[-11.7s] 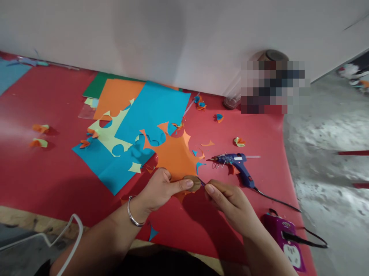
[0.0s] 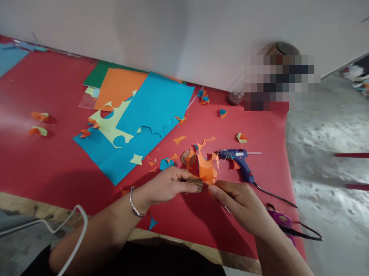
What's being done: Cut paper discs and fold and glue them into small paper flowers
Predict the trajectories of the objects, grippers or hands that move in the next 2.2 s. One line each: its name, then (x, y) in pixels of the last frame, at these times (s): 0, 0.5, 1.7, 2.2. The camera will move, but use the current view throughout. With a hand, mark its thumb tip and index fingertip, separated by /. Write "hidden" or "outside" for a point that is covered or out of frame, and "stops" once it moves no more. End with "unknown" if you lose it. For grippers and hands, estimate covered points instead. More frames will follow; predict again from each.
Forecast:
small brown cardboard disc: (195, 185) (195, 185) (194, 192) (195, 197)
small thread snips: (208, 186) (208, 187) (204, 191) (204, 193)
orange paper with scalloped cutouts: (206, 169) (205, 170) (199, 173) (198, 176)
left hand: (205, 192)/(197, 197) (204, 193)/(192, 196) (200, 197)/(198, 198) (200, 204)/(200, 199)
right hand: (206, 183)/(222, 204) (206, 184)/(221, 204) (203, 188)/(224, 205) (202, 191)/(223, 208)

